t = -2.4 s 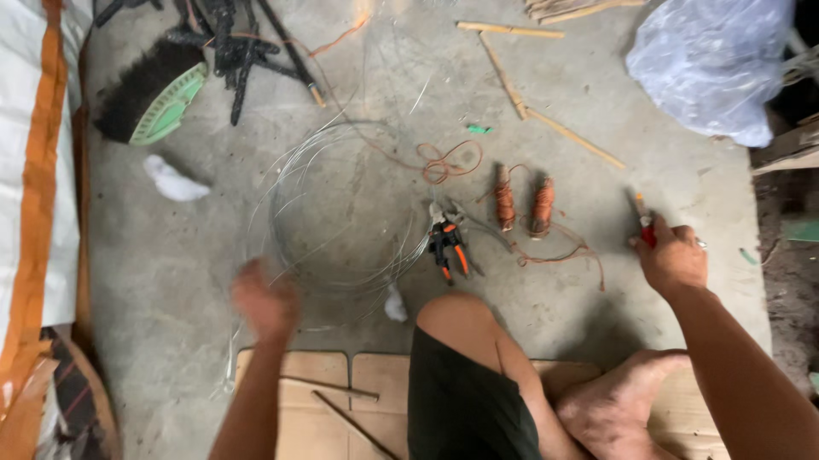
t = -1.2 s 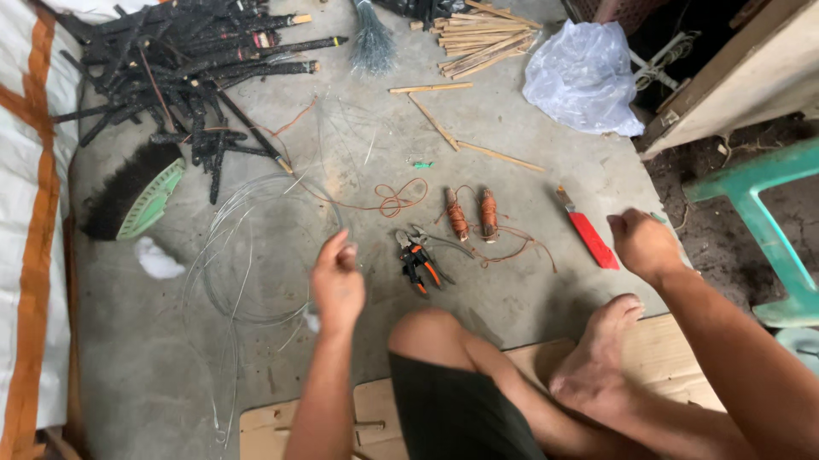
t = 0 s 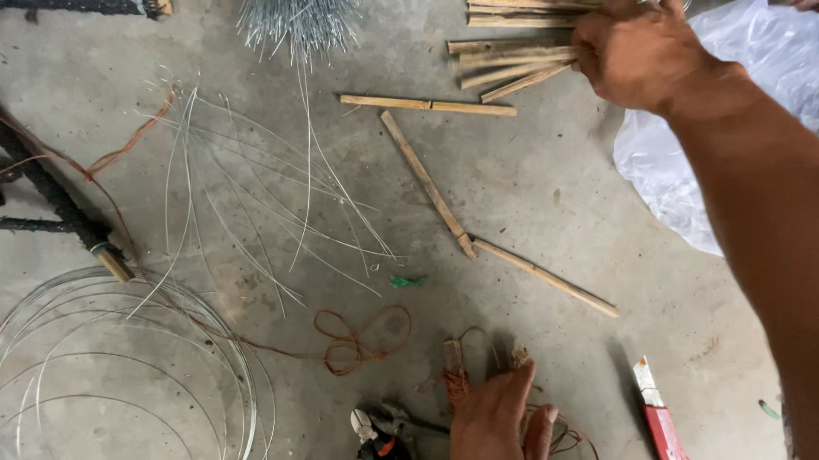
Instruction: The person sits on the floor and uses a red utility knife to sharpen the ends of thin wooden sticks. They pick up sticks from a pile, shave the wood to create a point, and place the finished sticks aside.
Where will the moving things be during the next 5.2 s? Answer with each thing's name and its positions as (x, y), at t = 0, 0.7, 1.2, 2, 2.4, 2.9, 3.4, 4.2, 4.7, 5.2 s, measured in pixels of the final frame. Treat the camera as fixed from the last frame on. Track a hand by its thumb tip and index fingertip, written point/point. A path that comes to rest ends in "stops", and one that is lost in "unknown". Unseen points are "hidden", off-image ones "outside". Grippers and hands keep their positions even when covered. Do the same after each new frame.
bunch of thin wooden sticks: (525, 13) (525, 13) (525, 13) (525, 13) (525, 13) (525, 13) (525, 13) (525, 13) outside (507, 56)
thin wooden stick: hidden (589, 29) (588, 46) (490, 119) (489, 124) (495, 139) stops
thin wooden stick: (518, 59) (502, 181) stops
thin wooden stick: (429, 184) (429, 184) (429, 184) (429, 184) (429, 184) (429, 184) (451, 180) (458, 192) stops
left hand: (546, 409)/(526, 370) (524, 392)/(503, 352) (516, 383)/(494, 348) (516, 383)/(491, 347) (508, 377)/(485, 342) (512, 378)/(487, 340) (506, 377)/(484, 341) (495, 371)/(473, 334) stops
right hand: (580, 58)/(589, 47) (602, 67)/(592, 71) (598, 53)/(589, 51) (544, 115)/(538, 110) (536, 120)/(537, 106) (506, 162)/(523, 141) (461, 192)/(461, 188) (577, 49)/(568, 34) (526, 60)/(546, 30) (536, 109)/(551, 45)

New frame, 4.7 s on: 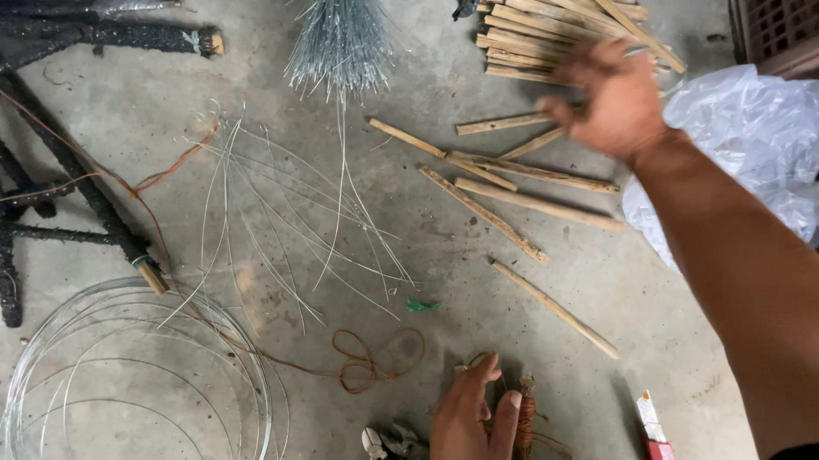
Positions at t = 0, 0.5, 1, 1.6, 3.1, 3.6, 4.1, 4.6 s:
bunch of thin wooden sticks: (557, 38) (526, 97) (484, 366) stops
handful of thin wooden sticks: hidden (553, 5) outside (492, 85) (512, 238) stops
thin wooden stick: hidden hidden hidden hidden (571, 175) (598, 206) (583, 170) (566, 172)
left hand: (508, 393)/(487, 354) (509, 392)/(487, 358) (508, 394)/(488, 361) (516, 393)/(495, 358) (507, 412)/(478, 356) (507, 406)/(480, 349) (519, 403)/(495, 350) (522, 411)/(499, 356)
right hand: (550, 101)/(570, 75) (558, 146)/(574, 89) (552, 10)/outside (534, 98)/(531, 75) (600, 230)/(591, 223) (616, 238)/(594, 241) (596, 218)/(607, 218) (592, 220)/(605, 213)

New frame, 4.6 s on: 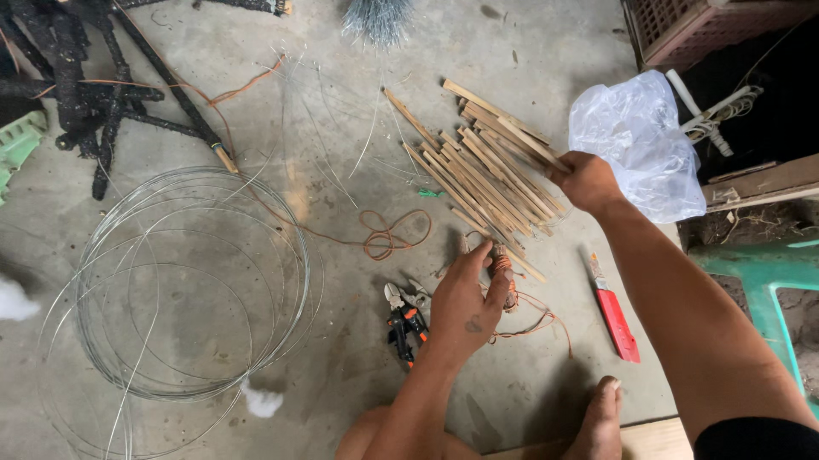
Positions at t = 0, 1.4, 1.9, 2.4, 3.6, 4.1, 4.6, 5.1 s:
thin wooden stick: (527, 141) (543, 126) (538, 130) (575, 124) (565, 104) (540, 128) (564, 117) (565, 107)
thin wooden stick: (512, 128) (524, 150) (520, 143) (568, 128) (560, 105) (535, 129) (553, 120) (558, 111)
left hand: (506, 271)/(486, 241) (503, 270)/(480, 240) (503, 268)/(478, 238) (494, 264)/(471, 236) (494, 265)/(476, 240) stops
right hand: (548, 175)/(558, 174) (544, 163)/(536, 164) (531, 179)/(532, 167) (552, 164)/(551, 149) (569, 139)/(573, 155) (545, 170)/(557, 168) (552, 163)/(551, 162) (562, 147)/(566, 149)

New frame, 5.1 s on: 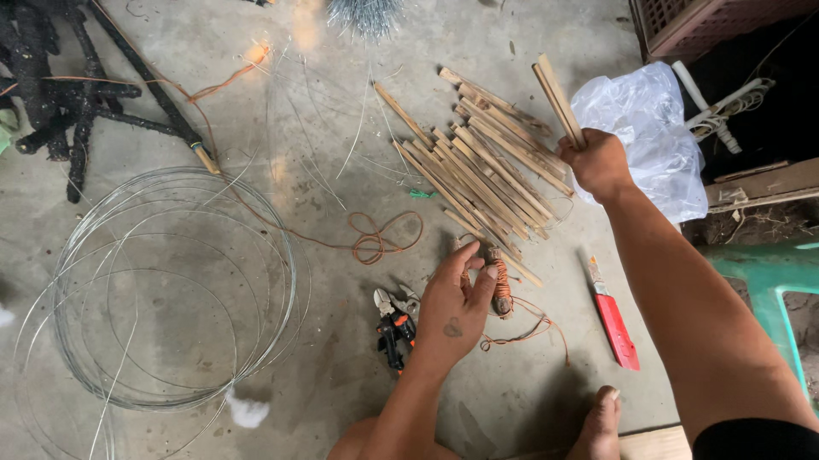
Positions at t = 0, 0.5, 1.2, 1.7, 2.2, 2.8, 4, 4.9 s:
thin wooden stick: (564, 105) (564, 110) (542, 129) (547, 122) (544, 124) (583, 99) (540, 119) (503, 141)
thin wooden stick: (557, 109) (558, 113) (538, 132) (543, 124) (542, 126) (579, 100) (536, 120) (500, 144)
right hand: (560, 146)/(564, 147) (556, 156)/(559, 160) (546, 174)/(552, 174) (542, 174)/(554, 163) (550, 169)/(558, 168) (573, 145)/(571, 143) (547, 158)/(558, 157) (521, 188)/(529, 183)

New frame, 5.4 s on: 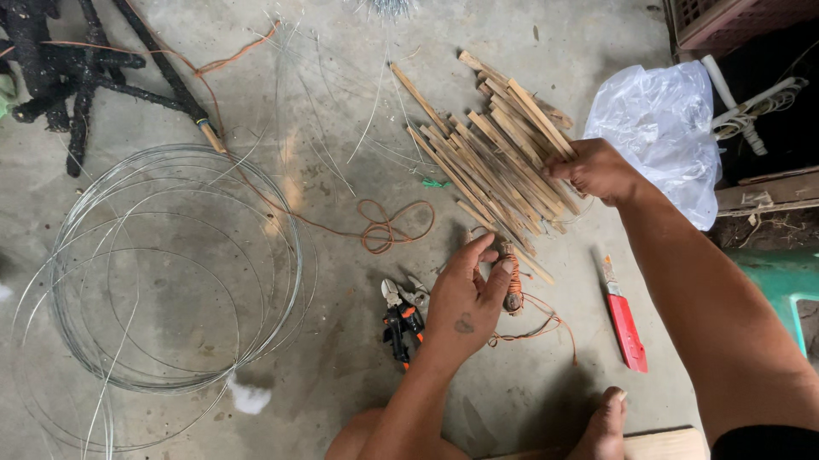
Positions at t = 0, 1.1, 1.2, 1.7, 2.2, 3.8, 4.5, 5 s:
red utility knife: (621, 318) (621, 318) (621, 318) (621, 318) (621, 318) (621, 318) (513, 297) (595, 373)
thin wooden stick: (544, 124) (517, 140) (526, 136) (527, 145) (561, 172) outside (490, 364) (518, 360)
thin wooden stick: (540, 126) (512, 142) (517, 139) (522, 147) (546, 176) outside (495, 356) (511, 352)
thin wooden stick: hidden hidden hidden (515, 152) (495, 191) outside (487, 356) (529, 363)
left hand: (510, 264)/(487, 235) (511, 265)/(487, 236) (510, 265)/(487, 236) (510, 266)/(492, 237) (477, 278)/(471, 252) outside (508, 349)/(489, 341) (555, 332)/(558, 328)
right hand: (547, 174)/(549, 171) (540, 184)/(552, 175) (546, 173)/(555, 171) (544, 184)/(559, 175) (539, 246)/(529, 233) outside (522, 319)/(532, 310) (600, 373)/(587, 367)

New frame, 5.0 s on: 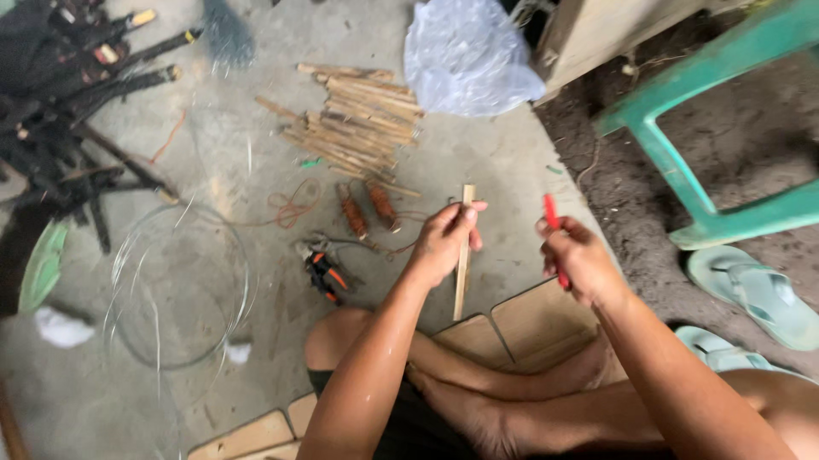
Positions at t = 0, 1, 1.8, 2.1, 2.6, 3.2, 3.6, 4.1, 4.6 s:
red utility knife: (555, 236) (533, 239) (526, 232) (534, 230) (528, 240) (570, 189) (529, 224) (516, 245) (551, 216)
thin wooden stick: (463, 255) (465, 208) stops
thin wooden stick: (467, 253) (446, 220) stops
thin wooden stick: (463, 252) (484, 205) (499, 210) (498, 213) (505, 220) (501, 220) (501, 216) (501, 204) (495, 207)
left hand: (470, 216)/(481, 211) (473, 235)/(486, 214) (480, 247)/(497, 223) (485, 252)/(498, 225) (489, 257)/(496, 245) (478, 257)/(489, 233) (486, 250)/(496, 229) (489, 250)/(490, 223) (489, 253)/(486, 227)
right hand: (544, 233)/(542, 235) (527, 252)/(530, 218) (522, 239)/(528, 216) (530, 238)/(534, 218) (523, 243)/(537, 233) (569, 188)/(576, 196) (523, 227)/(539, 223) (514, 251)/(524, 240) (548, 223)/(553, 221)

